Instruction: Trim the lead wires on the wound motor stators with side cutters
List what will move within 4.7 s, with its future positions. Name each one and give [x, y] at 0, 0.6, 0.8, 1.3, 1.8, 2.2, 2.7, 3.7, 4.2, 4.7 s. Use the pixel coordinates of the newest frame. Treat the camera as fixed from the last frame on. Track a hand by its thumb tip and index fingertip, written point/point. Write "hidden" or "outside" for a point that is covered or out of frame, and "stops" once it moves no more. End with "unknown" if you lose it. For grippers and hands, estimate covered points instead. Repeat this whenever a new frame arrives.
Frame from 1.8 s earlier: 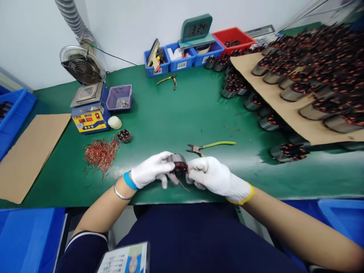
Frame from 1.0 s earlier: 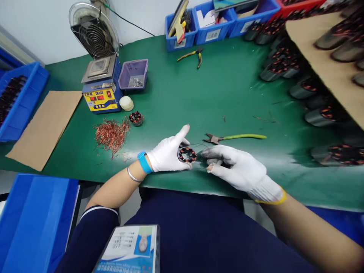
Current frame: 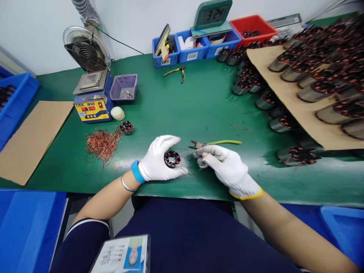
left hand: [188, 174]/[181, 141] [178, 148]/[175, 155] [196, 163]/[186, 160] [189, 161]/[183, 166] [161, 137]/[157, 138] [166, 149]/[161, 145] [166, 153]/[163, 149] stops
right hand: [198, 154]/[198, 154] [195, 152]/[197, 154] [190, 154]/[192, 156] [183, 159]/[189, 167] [168, 110]/[188, 122] [116, 85]/[129, 87] [102, 82]/[111, 79] [100, 84]/[105, 77] [98, 88]/[106, 81] unknown

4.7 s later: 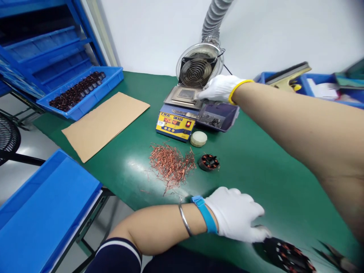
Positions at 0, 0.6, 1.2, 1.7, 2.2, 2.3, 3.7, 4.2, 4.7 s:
left hand: [279, 240]/[257, 217] [282, 241]/[255, 219] [279, 240]/[256, 218] [280, 241]/[256, 217] [284, 234]/[264, 209] [283, 229]/[265, 206] [268, 205]/[240, 199] [275, 217]/[238, 204] [274, 217]/[238, 203]

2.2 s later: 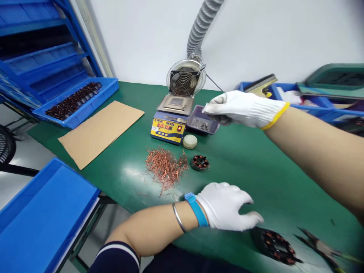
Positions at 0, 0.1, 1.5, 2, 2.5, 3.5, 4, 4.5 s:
left hand: [266, 224]/[250, 203] [265, 218]/[250, 200] [250, 198]/[228, 195] [257, 208]/[228, 201] [256, 208]/[227, 200] [255, 209]/[227, 200] [244, 204]/[227, 196] [237, 196]/[226, 194]

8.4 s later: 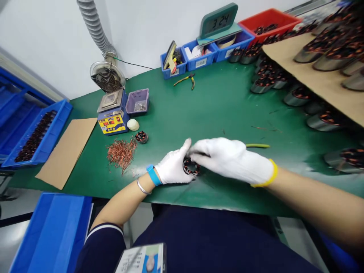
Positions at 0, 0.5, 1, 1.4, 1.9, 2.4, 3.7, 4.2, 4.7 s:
copper-wound motor stator: [191, 165] [189, 166] [187, 163] [187, 164] [191, 164] [191, 165] [200, 158] [199, 166] [198, 165]
left hand: [195, 176]/[192, 142] [203, 174]/[178, 142] [191, 166]/[190, 151] [184, 147]/[182, 147] [195, 172]/[187, 136] [193, 173]/[188, 137] [200, 191]/[197, 166] [196, 161]/[202, 163] [189, 158]/[181, 158]
right hand: [192, 153]/[189, 152] [201, 163]/[193, 146] [207, 165]/[193, 151] [196, 164]/[188, 151] [209, 144]/[204, 133] [207, 170]/[203, 166] [209, 159]/[216, 164] [207, 162]/[214, 167] [201, 161]/[210, 163]

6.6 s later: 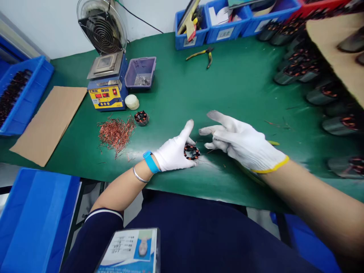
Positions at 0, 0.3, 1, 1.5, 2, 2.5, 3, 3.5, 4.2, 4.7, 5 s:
copper-wound motor stator: [192, 152] [192, 153] [191, 152] [192, 152] [198, 151] [207, 157] [201, 141] [196, 143] [195, 157] [193, 154] [193, 155]
left hand: [197, 164]/[192, 120] [195, 164]/[192, 119] [195, 164]/[194, 121] [195, 164]/[193, 122] [203, 149]/[201, 146] [210, 176]/[190, 167] [213, 170]/[199, 149] [207, 159]/[206, 141] [197, 164]/[202, 144] [203, 167]/[192, 150] [203, 165]/[190, 151]
right hand: [210, 133]/[209, 116] [223, 138]/[220, 121] [205, 152]/[200, 149] [204, 154]/[202, 151] [211, 148]/[205, 147] [220, 148]/[218, 154] [215, 144]/[217, 151] [211, 144]/[215, 151] [205, 156]/[198, 153] [207, 158]/[197, 157] [223, 157]/[219, 158]

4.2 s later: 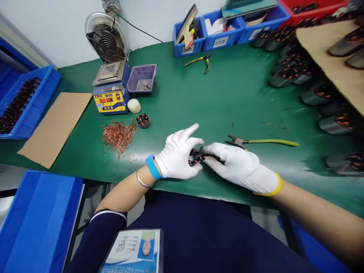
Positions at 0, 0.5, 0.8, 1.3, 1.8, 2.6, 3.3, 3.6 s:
copper-wound motor stator: [195, 157] [193, 154] [193, 155] [194, 155] [193, 154] [203, 146] [207, 147] [207, 146]
left hand: [198, 164]/[202, 144] [203, 167]/[193, 151] [203, 165]/[191, 151] [202, 165]/[191, 152] [202, 165]/[191, 151] [178, 138]/[172, 137] [202, 138]/[181, 148] [187, 130]/[169, 141]
right hand: [205, 156]/[198, 153] [207, 157]/[197, 157] [222, 156]/[219, 157] [226, 145]/[227, 151] [227, 153]/[231, 156] [200, 153]/[201, 148] [205, 153]/[206, 151] [207, 153]/[209, 150]

